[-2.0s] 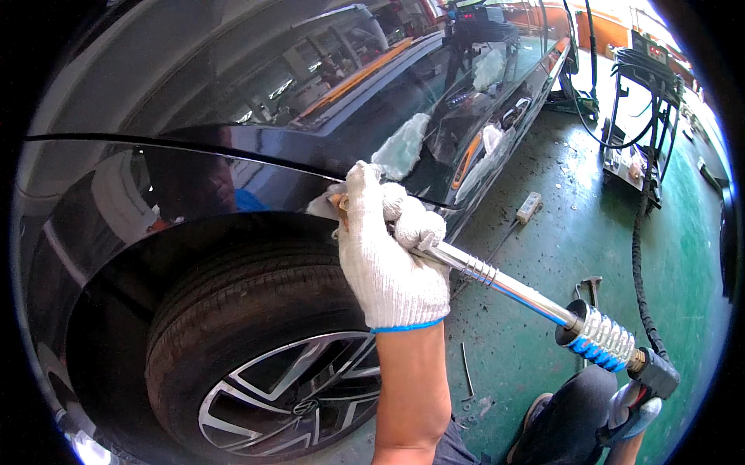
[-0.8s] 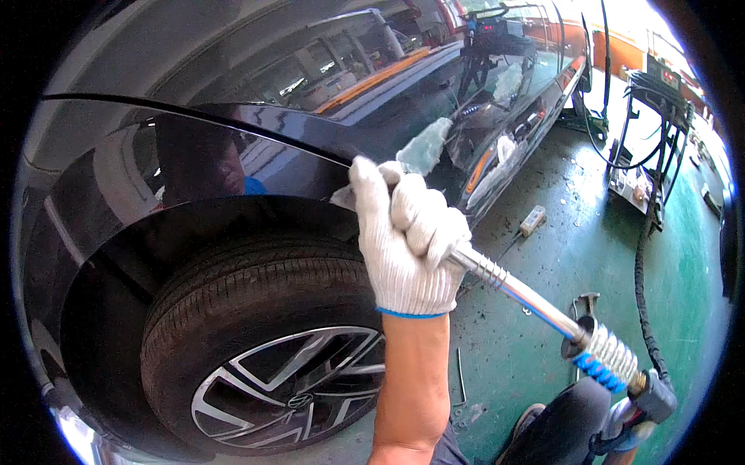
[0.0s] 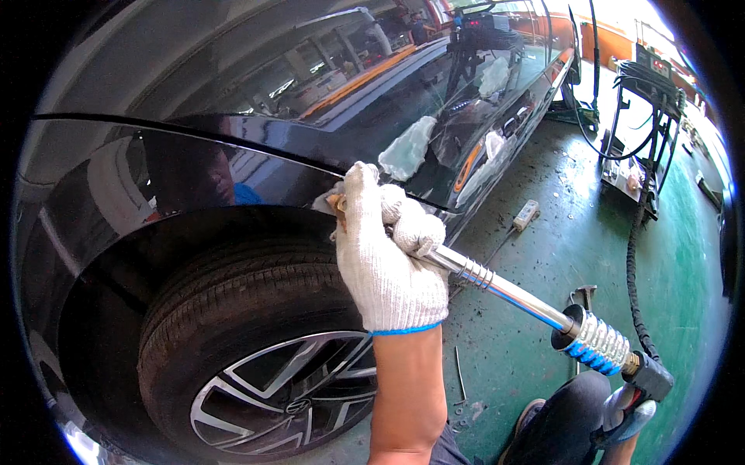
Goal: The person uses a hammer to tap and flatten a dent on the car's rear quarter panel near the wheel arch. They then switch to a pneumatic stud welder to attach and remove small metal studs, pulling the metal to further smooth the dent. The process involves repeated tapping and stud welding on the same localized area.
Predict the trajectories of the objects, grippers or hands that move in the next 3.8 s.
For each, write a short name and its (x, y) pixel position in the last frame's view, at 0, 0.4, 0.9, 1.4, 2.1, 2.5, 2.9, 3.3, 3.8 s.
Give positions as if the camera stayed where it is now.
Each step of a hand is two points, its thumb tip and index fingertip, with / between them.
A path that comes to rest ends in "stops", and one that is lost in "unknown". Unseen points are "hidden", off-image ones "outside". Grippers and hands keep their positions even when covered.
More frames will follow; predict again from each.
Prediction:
slide hammer stud welding gun: (524, 300) (528, 306) (511, 309) (513, 336) (658, 259) (591, 231) (520, 306) stops
left hand: (347, 176)/(374, 176) (377, 187)/(401, 177) (557, 285)/(553, 248) (312, 185)/(354, 196) (341, 250)/(326, 188) (500, 294)/(484, 241) (499, 249)/(523, 254) (496, 247)/(520, 252) (571, 291)/(573, 279)
right hand: (647, 406)/(629, 386) (642, 398)/(636, 382) (638, 408)/(626, 398) (636, 408)/(620, 391) (642, 377)/(642, 376) (640, 410)/(639, 414) (629, 423)/(619, 429) (630, 422)/(616, 426) (634, 419)/(615, 422)

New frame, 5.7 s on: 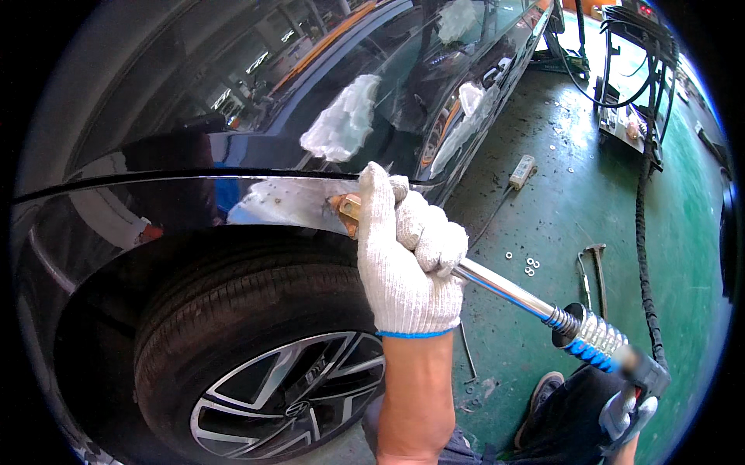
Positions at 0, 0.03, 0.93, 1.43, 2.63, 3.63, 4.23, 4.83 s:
slide hammer stud welding gun: (512, 291) (512, 291) (511, 290) (515, 292) (514, 298) (517, 295) (508, 296) (499, 300)
left hand: (359, 178)/(396, 193) (359, 177)/(395, 195) (526, 259)/(532, 238) (326, 184)/(355, 194) (420, 207)/(445, 189) (315, 186)/(345, 204) (335, 175)/(365, 173) (553, 278)/(568, 273)
right hand: (648, 403)/(622, 420) (648, 402)/(622, 419) (649, 400)/(629, 403) (636, 389)/(628, 364) (647, 399)/(623, 403) stops

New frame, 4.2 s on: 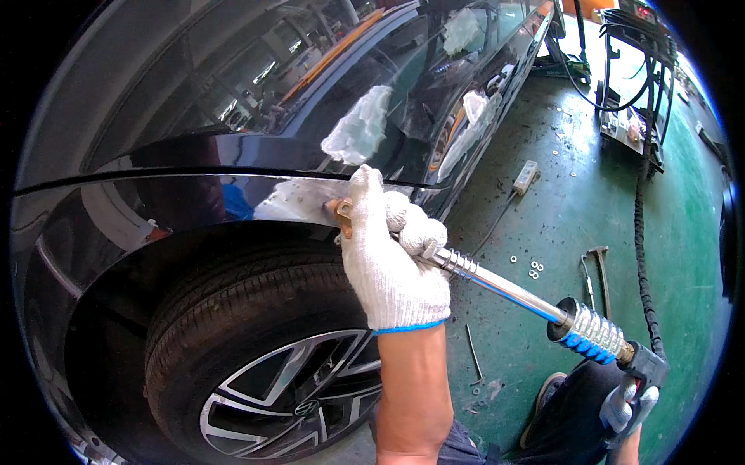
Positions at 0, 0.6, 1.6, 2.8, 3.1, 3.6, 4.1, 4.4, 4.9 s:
slide hammer stud welding gun: (512, 292) (504, 297) (517, 299) (509, 293) (525, 287) (528, 298) (626, 201) (595, 213) (523, 295)
left hand: (352, 178)/(379, 177) (553, 271)/(567, 267) (354, 177)/(371, 194) (577, 291)/(582, 274) (354, 167)/(386, 178) (375, 167)/(410, 169) (322, 262)/(314, 203) (387, 263)/(393, 201) (487, 232)/(508, 232)
right hand: (649, 395)/(628, 402) (647, 397)/(624, 401) (651, 390)/(627, 395) (649, 391)/(624, 394) (653, 392)/(635, 398) (657, 394)/(650, 401) (672, 376)/(667, 381) (670, 380)/(666, 389) (665, 396)/(661, 408)

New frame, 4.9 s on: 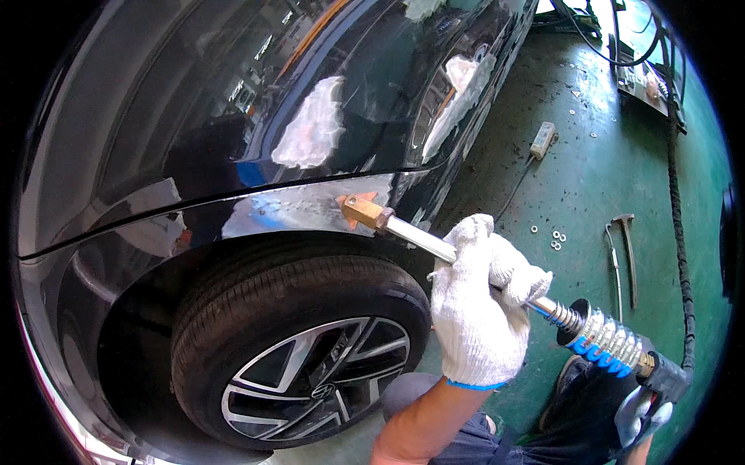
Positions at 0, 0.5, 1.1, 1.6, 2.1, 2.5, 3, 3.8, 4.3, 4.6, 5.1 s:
slide hammer stud welding gun: (514, 289) (506, 286) (506, 285) (519, 286) (511, 280) (501, 284) (501, 280) (511, 285) (513, 281) (511, 277) (503, 279)
left hand: (459, 226)/(486, 224) (452, 222)/(475, 217) (453, 224)/(475, 218) (553, 260)/(560, 237) (333, 168)/(362, 176) (341, 176)/(366, 179) (344, 174)/(364, 172) (559, 262)/(566, 238) (318, 170)/(350, 170) (351, 161)/(369, 194) (338, 163)/(356, 180)

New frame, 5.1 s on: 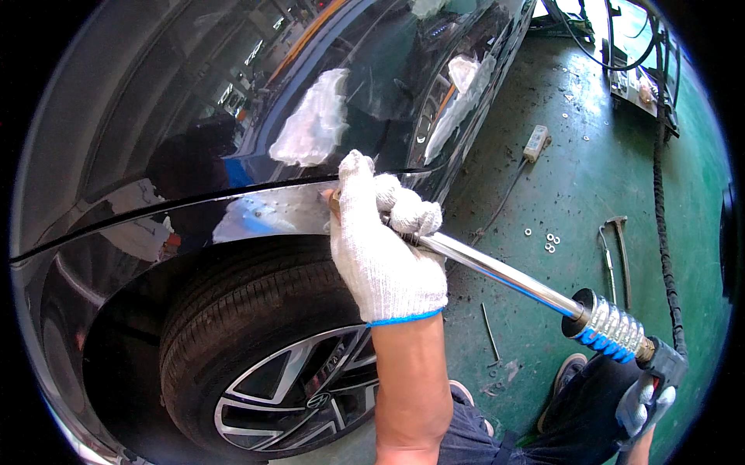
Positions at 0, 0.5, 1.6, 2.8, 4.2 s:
left hand: (346, 159)/(364, 177) (343, 165)/(371, 170) (311, 173)/(344, 185) (385, 175)/(407, 172) (581, 265)/(588, 246)

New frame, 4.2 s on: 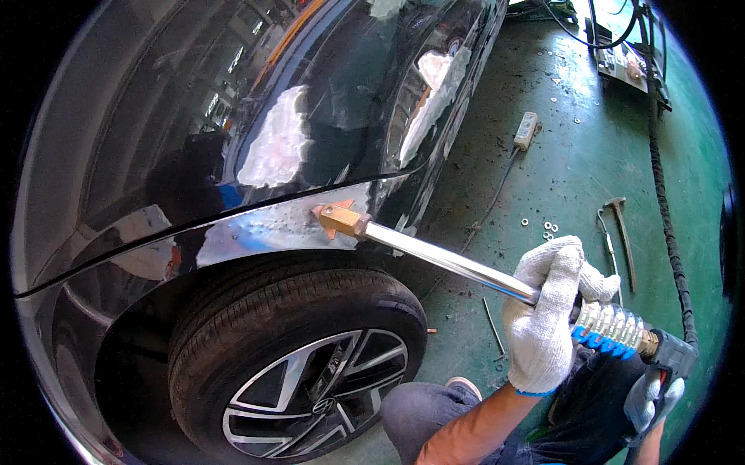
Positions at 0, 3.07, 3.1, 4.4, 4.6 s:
slide hammer stud welding gun: (508, 284) (507, 287) (504, 290) (482, 298) (499, 292)
left hand: (567, 261)/(575, 240) (293, 206)/(324, 216) (280, 213)/(305, 228) (436, 277)/(421, 236) (538, 278)/(543, 261)
right hand: (675, 383)/(650, 379) (678, 381)/(658, 371) (678, 381)/(657, 370) (659, 364)/(644, 370) (657, 372)/(650, 371)

